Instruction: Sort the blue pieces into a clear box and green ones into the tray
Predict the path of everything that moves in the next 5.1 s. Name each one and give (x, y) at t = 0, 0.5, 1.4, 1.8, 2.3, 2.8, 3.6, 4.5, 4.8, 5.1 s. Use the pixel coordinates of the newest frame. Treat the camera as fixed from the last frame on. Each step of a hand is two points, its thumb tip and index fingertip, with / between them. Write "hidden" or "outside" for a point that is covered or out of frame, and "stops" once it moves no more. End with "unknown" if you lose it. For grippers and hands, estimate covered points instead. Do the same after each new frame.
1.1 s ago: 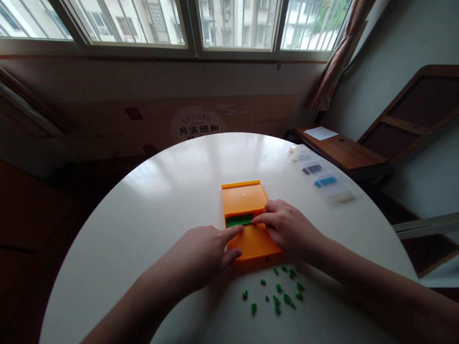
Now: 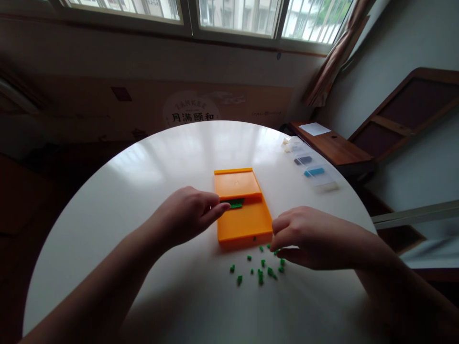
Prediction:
small green piece: (276, 252) (276, 251) (275, 241) (257, 213) (246, 208) (242, 206) stops
left hand: (227, 207)/(207, 221) (222, 200)/(200, 213) (222, 210)/(204, 221) (223, 218)/(207, 224) stops
right hand: (283, 251)/(280, 262) (286, 250)/(285, 260) (282, 241)/(280, 250) (262, 213)/(265, 220) (255, 209)/(250, 212) (253, 208)/(244, 209) (257, 203)/(248, 203) (261, 252)/(251, 257) (247, 267)/(241, 274) (243, 263)/(244, 267)

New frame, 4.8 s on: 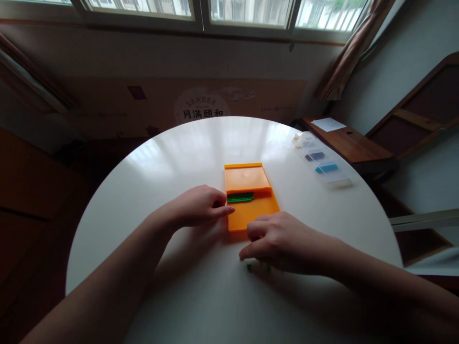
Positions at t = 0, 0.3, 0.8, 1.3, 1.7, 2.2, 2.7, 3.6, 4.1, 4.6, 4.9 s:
small green piece: (278, 263) (278, 263) (278, 263) (273, 255) (268, 230) (263, 205) (258, 206) (255, 199) stops
right hand: (256, 256)/(250, 262) (252, 252)/(253, 256) (289, 255)/(286, 265) (288, 258)/(293, 267) (280, 255)/(289, 265) (266, 205)/(260, 209) (263, 204)/(259, 206) (262, 198)/(259, 199) stops

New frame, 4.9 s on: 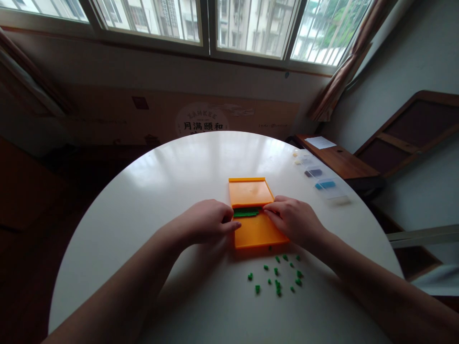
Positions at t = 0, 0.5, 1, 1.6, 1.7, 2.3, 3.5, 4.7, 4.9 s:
small green piece: (261, 211) (260, 211) (262, 222) (262, 222) (262, 222) (262, 222) (259, 218) (257, 213) (257, 214)

